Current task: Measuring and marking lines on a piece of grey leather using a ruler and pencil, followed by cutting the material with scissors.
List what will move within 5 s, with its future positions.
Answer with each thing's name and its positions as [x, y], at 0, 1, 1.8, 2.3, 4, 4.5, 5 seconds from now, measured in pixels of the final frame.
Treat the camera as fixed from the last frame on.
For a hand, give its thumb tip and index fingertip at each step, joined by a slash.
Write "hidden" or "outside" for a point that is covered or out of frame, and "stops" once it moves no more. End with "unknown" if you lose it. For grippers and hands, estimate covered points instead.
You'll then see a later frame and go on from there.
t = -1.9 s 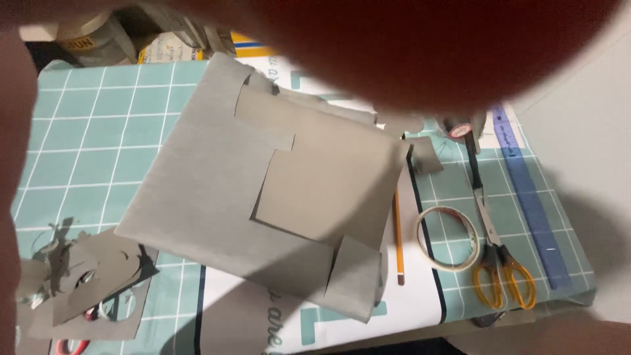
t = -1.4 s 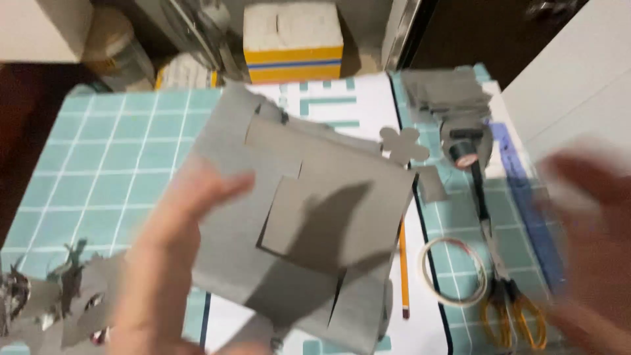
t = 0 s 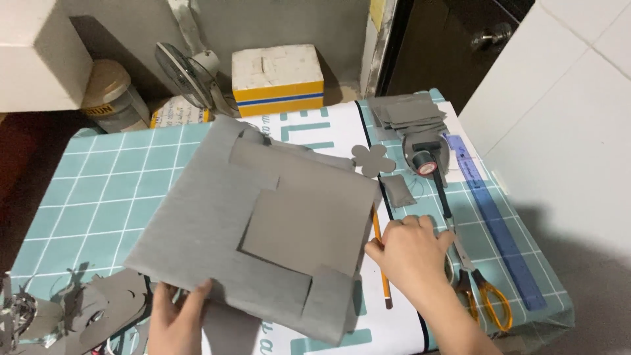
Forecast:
folded grey leather sheet: [258, 225] [224, 234] [252, 239] [260, 246] [259, 244] [259, 250] [256, 248]
orange pencil: [382, 260] [382, 260] [382, 260] [382, 239] [444, 221] [377, 279] [374, 298]
left hand: [204, 280]/[188, 267] [178, 257]/[155, 230] [198, 267]/[183, 250] [194, 295]/[186, 267] [184, 332]/[175, 296] [191, 299]/[150, 288] [199, 275]/[184, 261]
right hand: [379, 243]/[393, 255] [309, 204]/[323, 194] [462, 282]/[489, 279] [395, 229]/[385, 232] [458, 183]/[448, 176] [357, 238]/[368, 243] [341, 284]/[369, 276]

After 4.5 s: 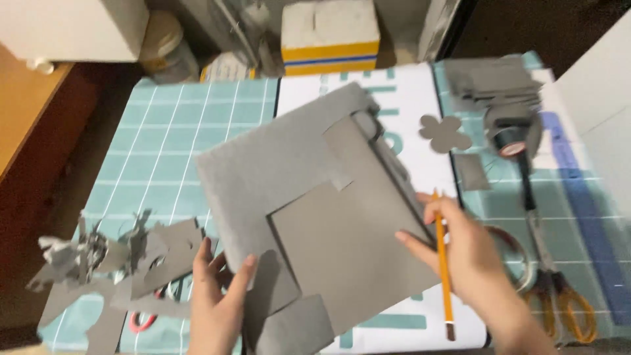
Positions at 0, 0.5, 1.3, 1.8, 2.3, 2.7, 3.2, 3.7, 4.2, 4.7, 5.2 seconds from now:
folded grey leather sheet: [317, 217] [311, 214] [311, 211] [316, 214] [324, 203] stops
orange pencil: [444, 264] [431, 282] [612, 251] outside [545, 249] [441, 243] [415, 242] [401, 249] [372, 257] [449, 205] [443, 214]
blue transparent ruler: [582, 197] [582, 197] [582, 197] [598, 218] outside [382, 199] [350, 178] [331, 181] [315, 172] [333, 171] [326, 185]
left hand: [248, 257]/[208, 240] [255, 234]/[239, 218] [248, 239]/[211, 221] [241, 247]/[218, 218] [242, 255]/[215, 219] [299, 157]/[286, 184] [289, 138]/[294, 140] [342, 194]/[321, 132] [321, 173]/[284, 123] [302, 230]/[300, 205] [329, 256]/[318, 206]
right hand: [423, 217]/[436, 224] [396, 262]/[430, 259] [581, 224]/[630, 231] [599, 238]/[614, 247] [589, 205]/[602, 209] [381, 206]/[401, 207] [370, 217]/[393, 215] [361, 227]/[377, 216] [337, 245]/[360, 224] [404, 188]/[423, 183] [420, 188]/[419, 194]

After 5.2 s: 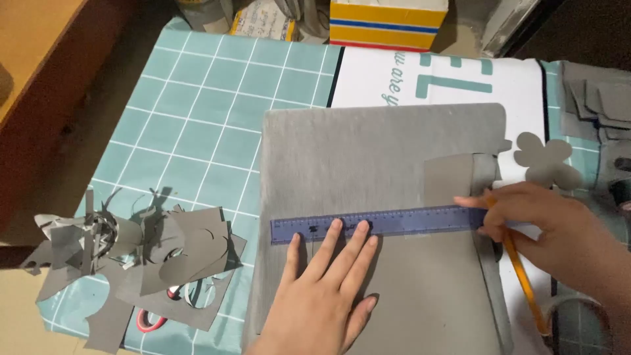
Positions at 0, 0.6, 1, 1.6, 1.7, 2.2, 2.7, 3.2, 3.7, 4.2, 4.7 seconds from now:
orange pencil: [516, 262] [517, 271] [524, 276] [527, 282] [547, 287] [564, 285] [566, 275] [564, 276] [566, 276] stops
blue transparent ruler: [399, 222] [394, 222] [393, 224] [403, 226] [422, 226] [448, 228] stops
left hand: [376, 298]/[376, 237] [365, 289]/[369, 235] [366, 293]/[372, 235] [374, 293]/[382, 239] [386, 299]/[392, 237] [409, 293]/[411, 232] [418, 288]/[412, 231] [420, 284]/[414, 230] [419, 283]/[419, 231] stops
right hand: [499, 228]/[499, 239] [498, 233]/[505, 249] [500, 238]/[505, 251] [504, 242]/[518, 255] [530, 248]/[517, 225] [542, 256]/[530, 225] [544, 254]/[547, 255] [544, 249]/[536, 243] [549, 244]/[556, 252] [552, 249]/[529, 218] [547, 251]/[529, 214]

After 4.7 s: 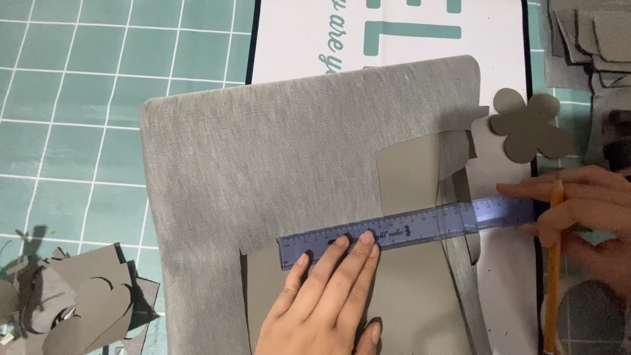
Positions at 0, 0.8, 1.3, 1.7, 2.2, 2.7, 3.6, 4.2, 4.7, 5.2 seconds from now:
orange pencil: [553, 264] [552, 273] [603, 255] [401, 195] [382, 195] [411, 182] [518, 153] [552, 251] outside [371, 213]
blue transparent ruler: [422, 226] [424, 224] [436, 233] [450, 238] [447, 239] [447, 237] [453, 233] [431, 230] [474, 205] [214, 120]
left hand: [380, 315]/[375, 246] [377, 323]/[378, 252] [379, 327]/[378, 254] [379, 337]/[375, 257] [377, 337]/[374, 261] [377, 336]/[374, 257] [379, 334]/[380, 258] [382, 333]/[383, 271] outside [275, 214]/[237, 137]
right hand: [529, 231]/[509, 190] [537, 221]/[540, 233] [537, 225]/[512, 172] [303, 198]/[329, 237] [285, 201]/[326, 238] [314, 198]/[362, 227] [430, 158]/[451, 189] [479, 240]/[522, 227] [577, 248]/outside [264, 172]/[340, 175]

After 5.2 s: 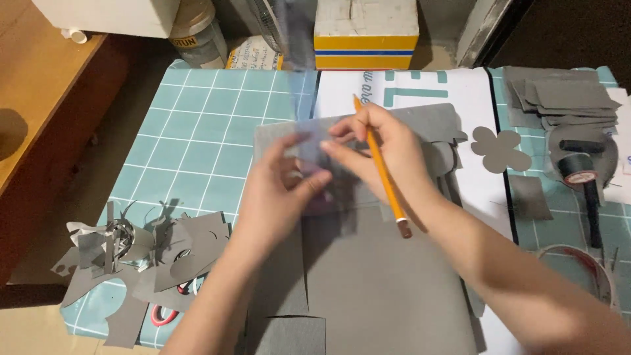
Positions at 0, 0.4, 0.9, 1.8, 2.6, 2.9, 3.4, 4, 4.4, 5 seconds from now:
orange pencil: [382, 168] [384, 220] [385, 217] [389, 219] [388, 217] [420, 183] [400, 171] [396, 174] [409, 178] [404, 182]
left hand: [330, 176]/[311, 138] [317, 162]/[294, 141] [315, 198]/[312, 147] [317, 199]/[307, 146] [318, 200]/[307, 147] [319, 202]/[307, 148] [321, 202]/[307, 148] [323, 201]/[306, 156] stops
right hand: [329, 147]/[366, 146] [348, 206]/[371, 202] [346, 203]/[372, 200] [351, 210]/[377, 205] [351, 209]/[375, 203] [389, 153]/[374, 177] [345, 155]/[356, 186] [341, 159]/[348, 191] [356, 170]/[358, 200] [348, 177]/[354, 206]

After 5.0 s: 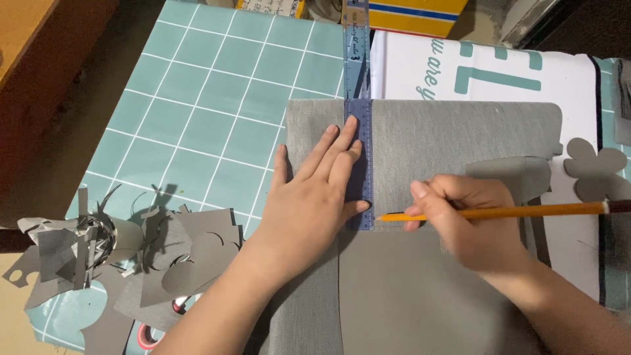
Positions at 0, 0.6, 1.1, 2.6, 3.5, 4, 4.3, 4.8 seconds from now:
orange pencil: [501, 212] [499, 206] [497, 198] [495, 204] [498, 219] [507, 215] [412, 252] [560, 247]
blue transparent ruler: [358, 105] [356, 104] [358, 102] [356, 104] [355, 104] [335, 113] [333, 129] [388, 185]
left hand: [364, 204]/[354, 151] [364, 204]/[353, 150] [366, 205]/[354, 150] [364, 203]/[354, 148] [363, 203]/[352, 148] [357, 209]/[337, 161] [350, 189]/[351, 173] [368, 190]/[386, 173]
right hand: [414, 189]/[415, 228] [420, 175]/[434, 219] [411, 164]/[406, 205] [413, 164]/[435, 209] [408, 197]/[435, 234] [451, 171]/[428, 174] [379, 245]/[406, 223] [517, 227]/[528, 209]

